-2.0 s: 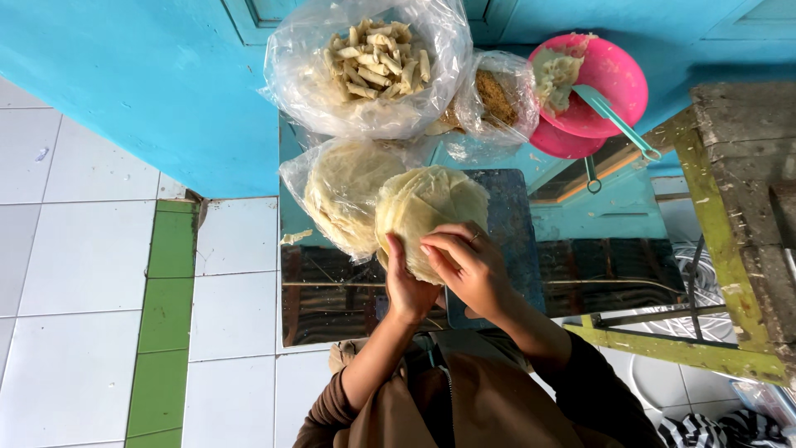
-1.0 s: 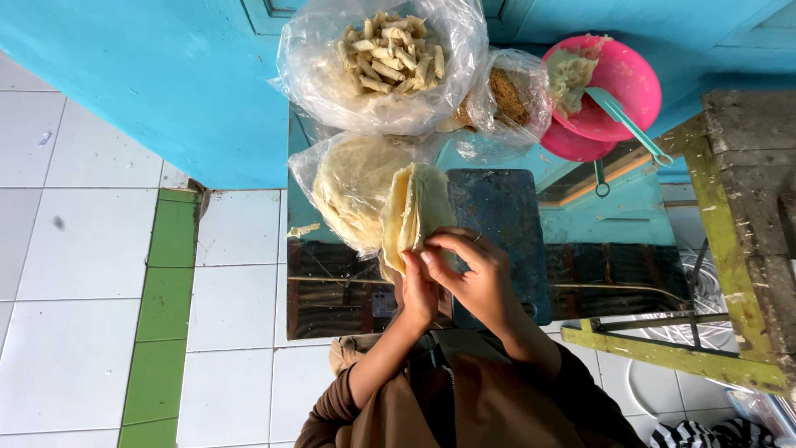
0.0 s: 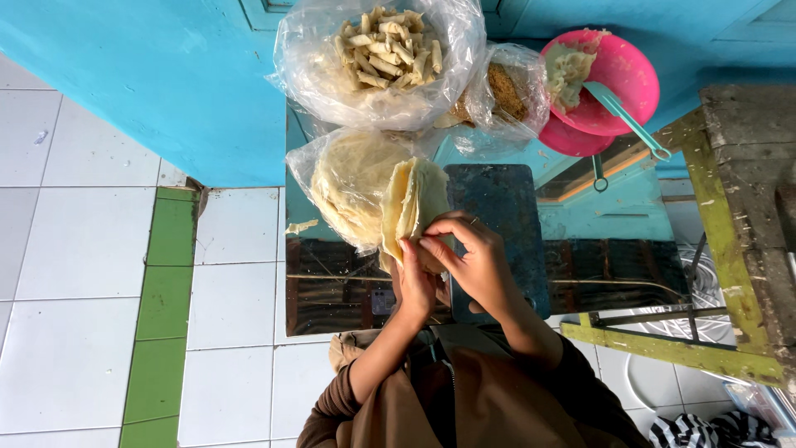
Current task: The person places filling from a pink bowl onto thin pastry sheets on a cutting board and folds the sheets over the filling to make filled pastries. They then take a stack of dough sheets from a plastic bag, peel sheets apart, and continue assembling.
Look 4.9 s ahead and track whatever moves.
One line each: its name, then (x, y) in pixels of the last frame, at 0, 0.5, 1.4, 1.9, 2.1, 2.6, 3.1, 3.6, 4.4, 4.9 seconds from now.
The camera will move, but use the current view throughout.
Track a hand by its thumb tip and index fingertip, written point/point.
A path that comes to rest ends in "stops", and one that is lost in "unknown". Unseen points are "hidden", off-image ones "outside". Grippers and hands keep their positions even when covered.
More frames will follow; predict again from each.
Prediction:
stack of round pale yellow pastry sheets: (413, 209) (417, 216) (438, 240) (444, 241) (446, 242) (443, 236) (407, 239) (413, 240) (396, 240) (392, 256)
thin pale pastry sheet: hidden hidden hidden hidden hidden hidden hidden (418, 242) (424, 242) (410, 270)
left hand: (400, 243)/(417, 222) (399, 236)/(410, 217) (369, 240)/(421, 215) (405, 272)/(416, 227) (428, 274)/(423, 228) (428, 271)/(418, 224) (385, 256)/(394, 244) (406, 262)/(384, 231) (374, 247)/(375, 233) (385, 254)/(371, 239)
right hand: (427, 241)/(433, 231) (440, 216)/(449, 200) (461, 292)/(452, 273) (442, 273)/(448, 264) (444, 274)/(456, 261) (451, 255)/(450, 250) (419, 254)/(415, 250) (420, 252)/(432, 241) (461, 239)/(445, 223) (402, 252)/(404, 240)

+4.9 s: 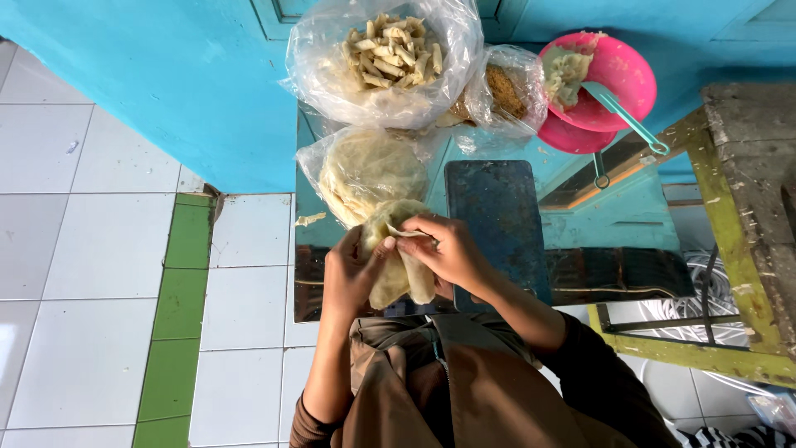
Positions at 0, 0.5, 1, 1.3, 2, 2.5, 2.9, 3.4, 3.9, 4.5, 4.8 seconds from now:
stack of round pale yellow pastry sheets: (393, 244) (378, 223) (387, 231) (386, 237) (389, 236) (377, 260) (383, 229) (375, 233) stops
thin pale pastry sheet: (410, 259) (410, 243) (409, 248) (412, 243) (427, 243) (411, 248) (465, 212) (452, 227) (477, 237) (488, 253) (526, 249)
left hand: (387, 243)/(374, 229) (368, 269)/(356, 247) (387, 251)/(377, 234) (392, 253)/(369, 238) (383, 255)/(362, 248) (376, 253)/(374, 240) (361, 230)/(358, 218) (387, 222)/(440, 201) (430, 232)/(460, 207) (463, 227)/(477, 227) (501, 240)/(515, 229)
right hand: (403, 241)/(405, 230) (430, 229)/(420, 217) (409, 243)/(412, 228) (424, 248)/(429, 223) (431, 230)/(425, 214) (417, 246)/(424, 238) (492, 200)/(483, 186) (438, 268)/(440, 236) (479, 232)/(471, 213) (529, 226)/(516, 215) (545, 226)/(539, 218)

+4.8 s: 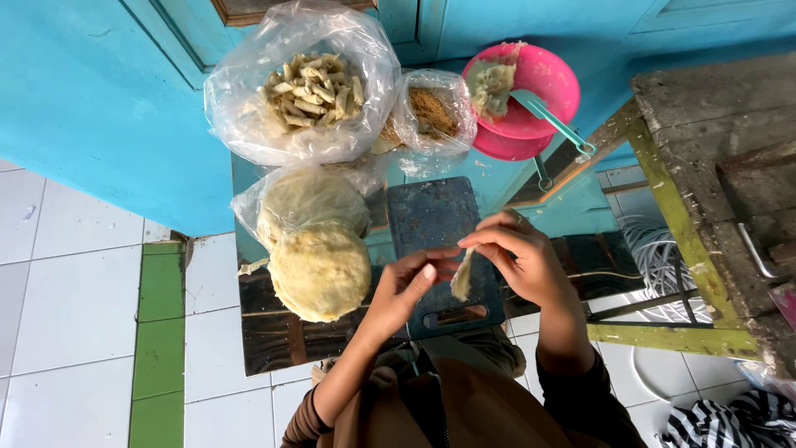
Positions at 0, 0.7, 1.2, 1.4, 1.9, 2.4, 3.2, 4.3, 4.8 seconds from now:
thin pale pastry sheet: (463, 271) (421, 261) (426, 255) (436, 270) (428, 264) (439, 271) (426, 272) (416, 268) (416, 270)
left hand: (435, 268)/(451, 252) (404, 235)/(407, 243) (435, 268)/(423, 242) (434, 266)/(438, 248) (395, 237)/(407, 245) (418, 251)/(423, 253) (418, 262)/(426, 258) (413, 254)/(396, 231) (414, 257)/(398, 236)
right hand: (478, 246)/(470, 240) (439, 293)/(447, 265) (439, 272)/(440, 264) (441, 266)/(439, 257) (459, 253)/(458, 256) (451, 255)/(449, 245) (441, 257)/(440, 249) (434, 260)/(446, 237) (432, 265)/(441, 242)

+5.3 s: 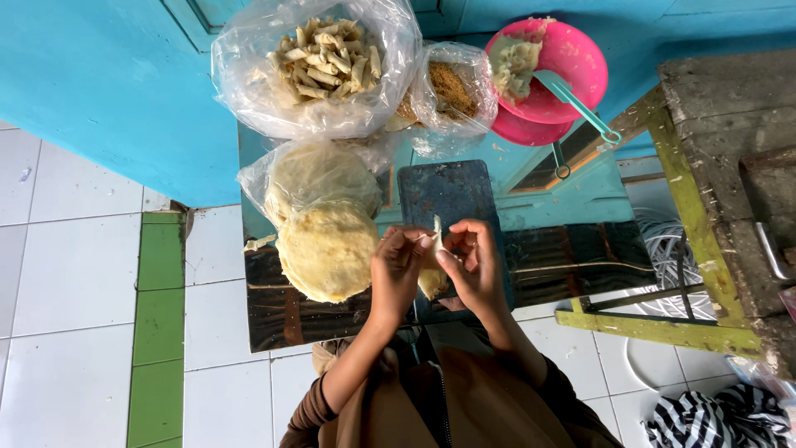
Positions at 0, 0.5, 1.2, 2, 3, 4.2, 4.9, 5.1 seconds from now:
thin pale pastry sheet: (432, 258) (423, 230) (425, 236) (424, 240) (421, 246) (418, 243) (424, 239) (425, 240)
left hand: (427, 241)/(428, 236) (404, 224)/(407, 218) (414, 246)/(418, 237) (415, 249)/(418, 244) (409, 249)/(408, 238) (384, 248)/(393, 249) (425, 275)/(402, 227) (419, 253)/(421, 232)
right hand: (439, 254)/(455, 230) (441, 233)/(450, 231) (436, 243)/(441, 240) (438, 246)/(443, 243) (438, 246)/(445, 242) (456, 246)/(461, 234) (435, 243)/(430, 235) (429, 251)/(431, 239)

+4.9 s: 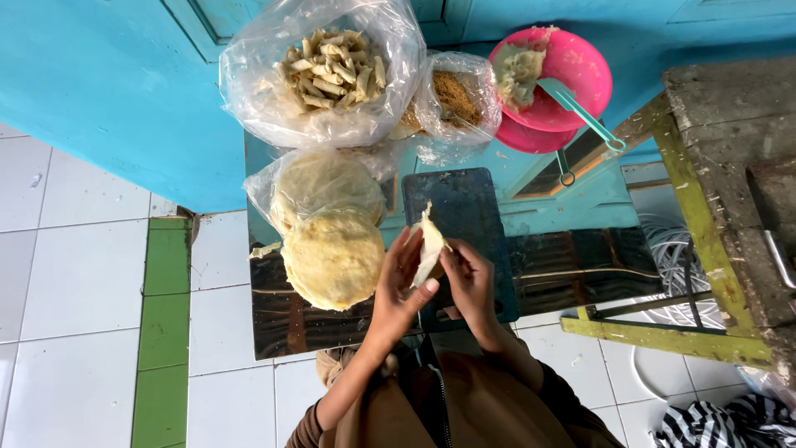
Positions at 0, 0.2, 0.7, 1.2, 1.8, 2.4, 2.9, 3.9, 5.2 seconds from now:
thin pale pastry sheet: (429, 248) (429, 248) (417, 246) (421, 248) (433, 257) (442, 248) (446, 249) (457, 266) (461, 270)
left hand: (430, 284)/(406, 235) (424, 262)/(426, 240) (377, 246)/(394, 236) (386, 248)/(406, 242) (411, 248)/(434, 244) (432, 262)/(424, 241) (436, 262)/(429, 252) (438, 265)/(434, 254) (434, 258)/(447, 246)
right hand: (440, 251)/(435, 243) (433, 259)/(435, 247) (450, 248)/(442, 247) (467, 245)/(448, 241) (446, 248)/(449, 238) (459, 248)/(471, 225) (456, 253)/(477, 230) (467, 274)/(498, 239) (476, 288)/(513, 248)

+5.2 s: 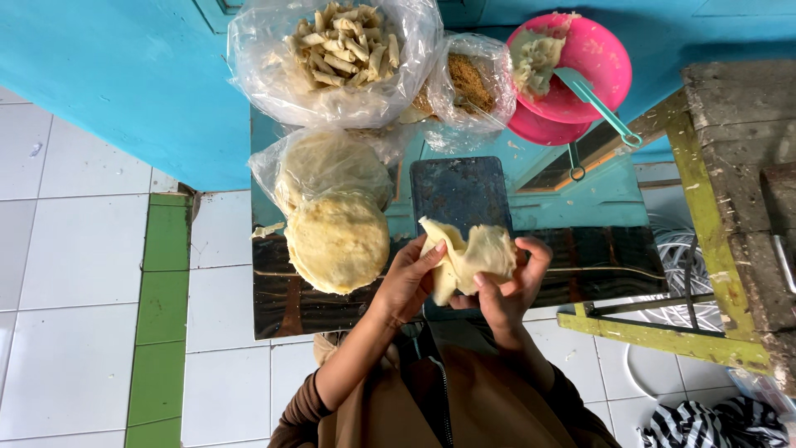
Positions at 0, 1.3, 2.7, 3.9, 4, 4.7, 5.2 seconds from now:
thin pale pastry sheet: (465, 259) (446, 249) (456, 251) (456, 254) (454, 251) (451, 245) (452, 244)
left hand: (439, 245)/(452, 235) (422, 237)/(424, 211) (446, 262)/(427, 196) (439, 242)/(433, 232) (437, 239)/(429, 229) (428, 236)/(419, 214) (420, 237)/(409, 220)
right hand: (480, 278)/(520, 239) (475, 239)/(477, 233) (482, 236)/(477, 219) (457, 246)/(465, 237) (463, 241)/(471, 238) (464, 241)/(476, 236) (478, 240)/(487, 234)

